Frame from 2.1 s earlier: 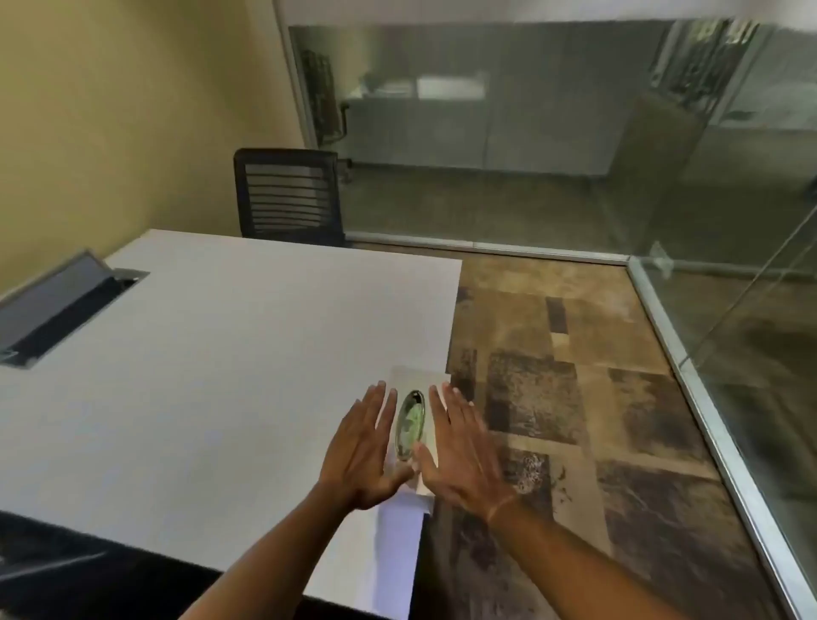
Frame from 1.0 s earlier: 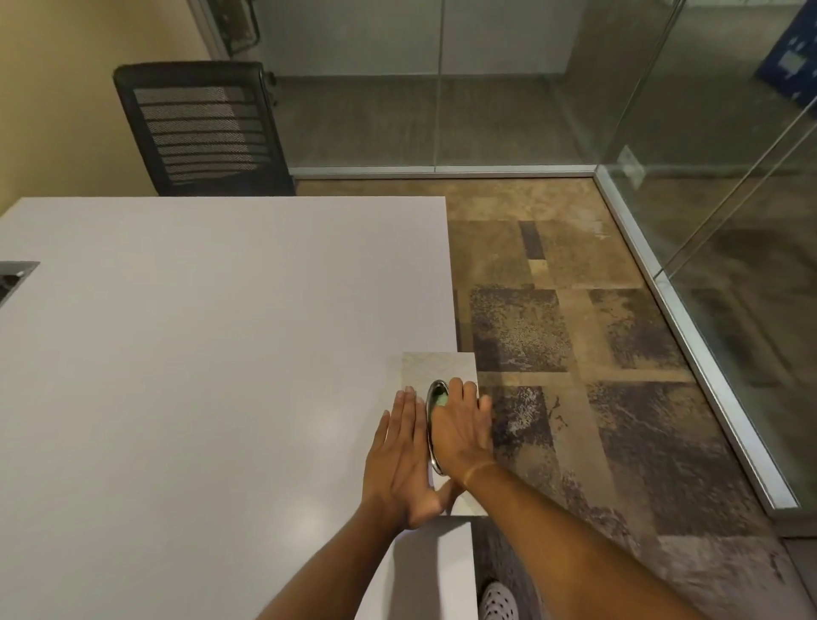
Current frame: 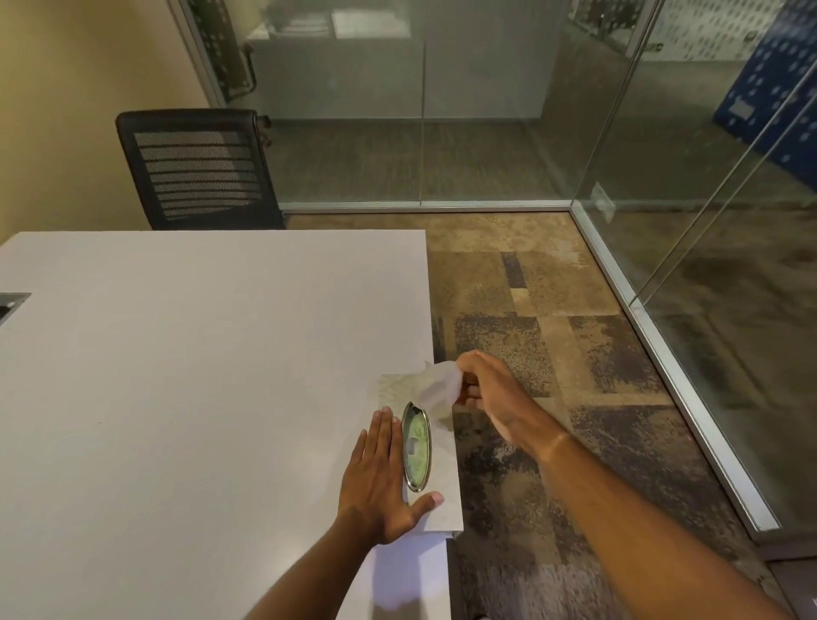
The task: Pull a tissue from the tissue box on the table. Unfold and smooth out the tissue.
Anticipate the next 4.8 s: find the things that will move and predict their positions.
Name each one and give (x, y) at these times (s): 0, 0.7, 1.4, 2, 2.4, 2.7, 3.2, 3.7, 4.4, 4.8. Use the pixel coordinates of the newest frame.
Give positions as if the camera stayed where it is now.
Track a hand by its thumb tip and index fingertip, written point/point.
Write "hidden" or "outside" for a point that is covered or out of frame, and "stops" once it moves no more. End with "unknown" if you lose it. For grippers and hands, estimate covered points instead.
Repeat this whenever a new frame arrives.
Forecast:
white tissue: (438, 386) (485, 320) (492, 309) (475, 294) (486, 327) (481, 319) (471, 356) (483, 328) (502, 347) (510, 329)
left hand: (443, 491)/(399, 416) (443, 305)/(471, 318) (474, 297)/(485, 293) (423, 277)/(430, 270) (446, 277)/(462, 276) (428, 272)/(441, 269) (449, 284)/(470, 289) (447, 276)/(458, 302) (489, 307)/(503, 336) (440, 295)/(469, 306)
right hand: (456, 365)/(452, 375) (522, 306)/(510, 316) (506, 315)/(499, 301) (522, 302)/(542, 300) (514, 307)/(495, 316) (537, 301)/(533, 305) (483, 328)/(470, 307) (536, 284)/(510, 311) (528, 279)/(498, 302) (577, 281)/(551, 298)

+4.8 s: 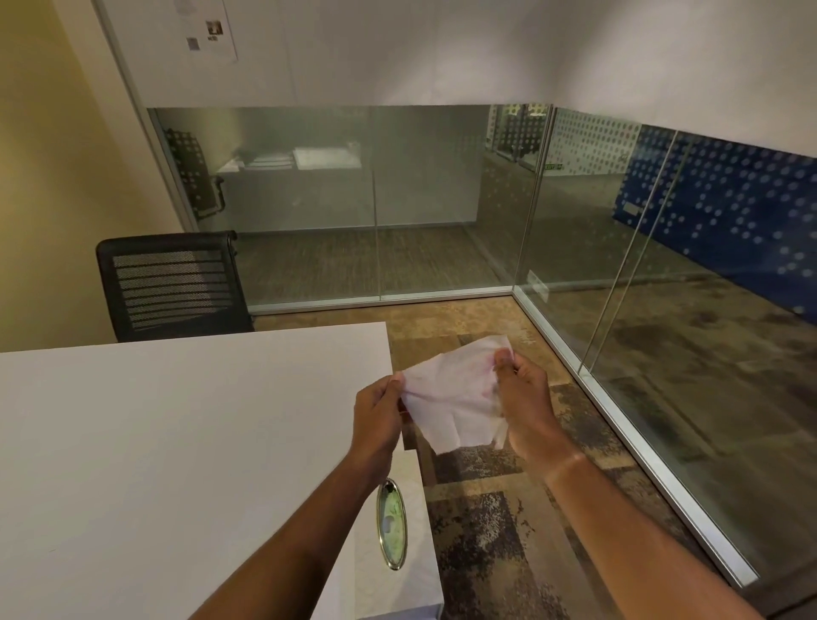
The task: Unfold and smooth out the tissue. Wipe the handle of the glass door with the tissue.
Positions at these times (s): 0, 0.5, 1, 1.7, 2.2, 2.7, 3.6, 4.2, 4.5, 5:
white tissue: (456, 396) (460, 403) (481, 428) (666, 445) outside outside outside outside outside outside
left hand: (398, 375)/(422, 381) (395, 366)/(414, 378) (433, 363)/(445, 371) (609, 379)/(597, 358) outside outside outside outside outside outside
right hand: (498, 354)/(482, 368) (512, 360)/(463, 385) (477, 414)/(473, 411) (723, 410)/(645, 438) outside outside outside outside outside outside

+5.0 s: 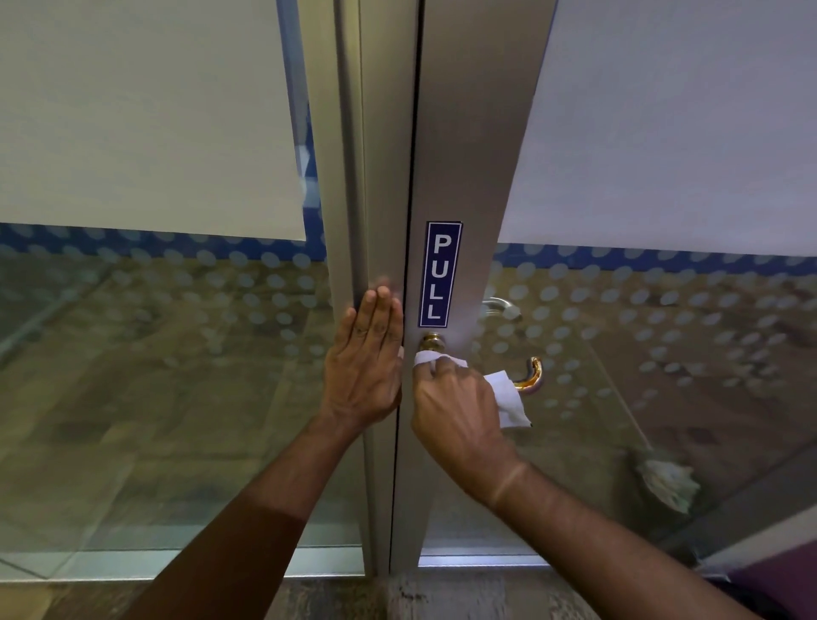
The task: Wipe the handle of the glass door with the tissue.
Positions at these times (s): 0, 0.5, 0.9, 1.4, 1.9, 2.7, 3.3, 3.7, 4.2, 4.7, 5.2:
white tissue: (492, 390) (491, 385) (507, 381) (529, 378) (537, 403) (446, 435) (433, 402) (426, 382) (417, 359) (428, 351) (438, 345)
right hand: (437, 393)/(434, 379) (463, 404)/(448, 367) (506, 397)/(476, 375) (550, 389)/(521, 374) (545, 389)/(536, 386) (458, 437)/(448, 436) (432, 370)/(429, 366) (412, 375)/(414, 365) (415, 366)/(425, 362) (417, 345)/(422, 339) (436, 343)/(447, 340)

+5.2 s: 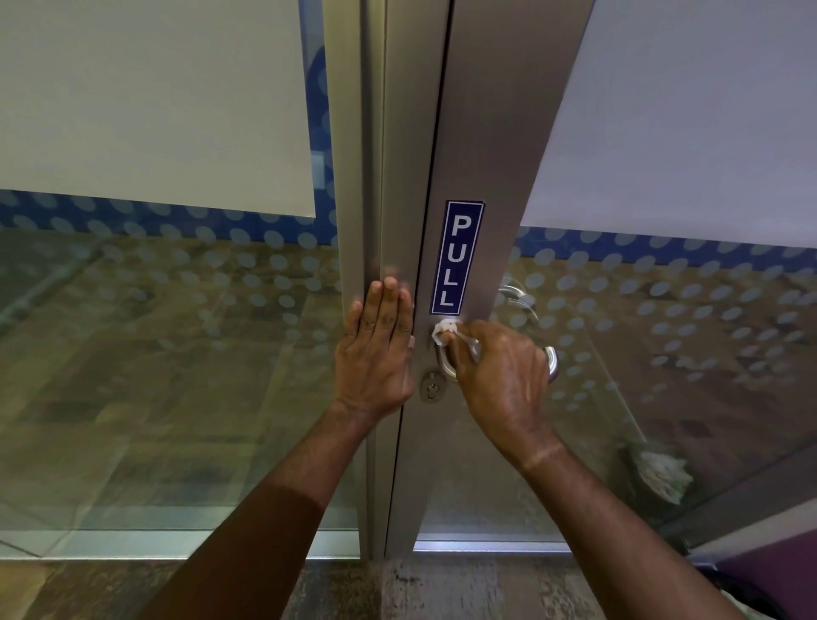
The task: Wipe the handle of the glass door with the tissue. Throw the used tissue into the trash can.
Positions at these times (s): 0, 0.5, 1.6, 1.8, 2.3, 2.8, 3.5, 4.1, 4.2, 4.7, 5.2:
white tissue: (449, 334) (451, 339) (475, 344) (449, 341) (448, 379) (446, 413) (430, 373) (436, 375) (434, 377) (489, 420) (696, 467)
left hand: (407, 333)/(399, 284) (406, 334)/(399, 283) (408, 334)/(400, 284) (409, 335)/(400, 284) (413, 333)/(398, 284) (405, 335)/(399, 284) (409, 334)/(402, 284) (407, 333)/(400, 282) (407, 333)/(400, 281) (440, 364)/(420, 292) (621, 465)/(620, 383)
right hand: (448, 331)/(459, 329) (457, 336)/(468, 369) (469, 355)/(462, 331) (458, 341)/(448, 334) (418, 358)/(424, 354) (458, 400)/(450, 399) (432, 367)/(451, 352) (444, 355)/(445, 347) (435, 363)/(434, 359) (471, 430)/(487, 403) (687, 479)/(706, 454)

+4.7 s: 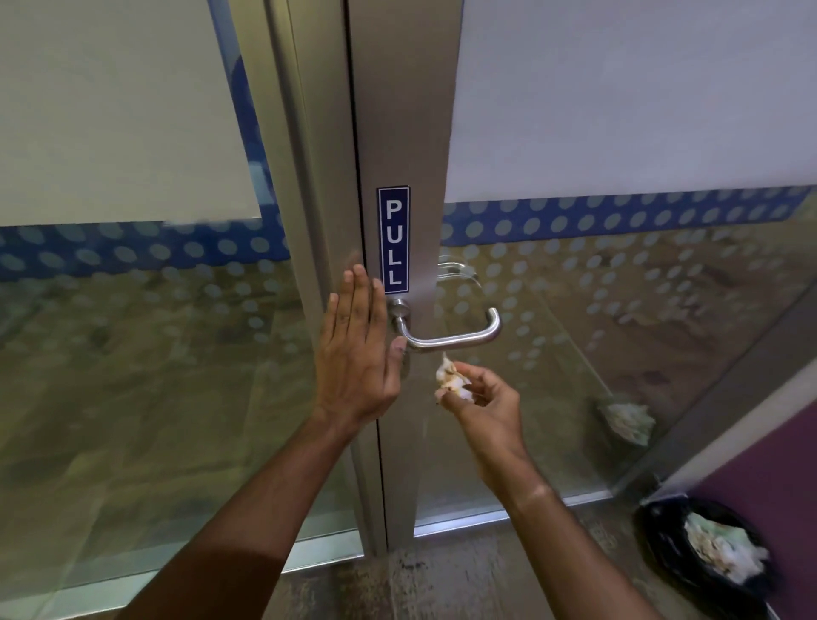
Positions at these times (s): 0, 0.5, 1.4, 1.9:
white tissue: (451, 381) (620, 384) outside outside
left hand: (398, 335)/(370, 274) (561, 394)/(551, 325) outside outside
right hand: (437, 392)/(448, 367) (614, 396)/(626, 372) outside outside

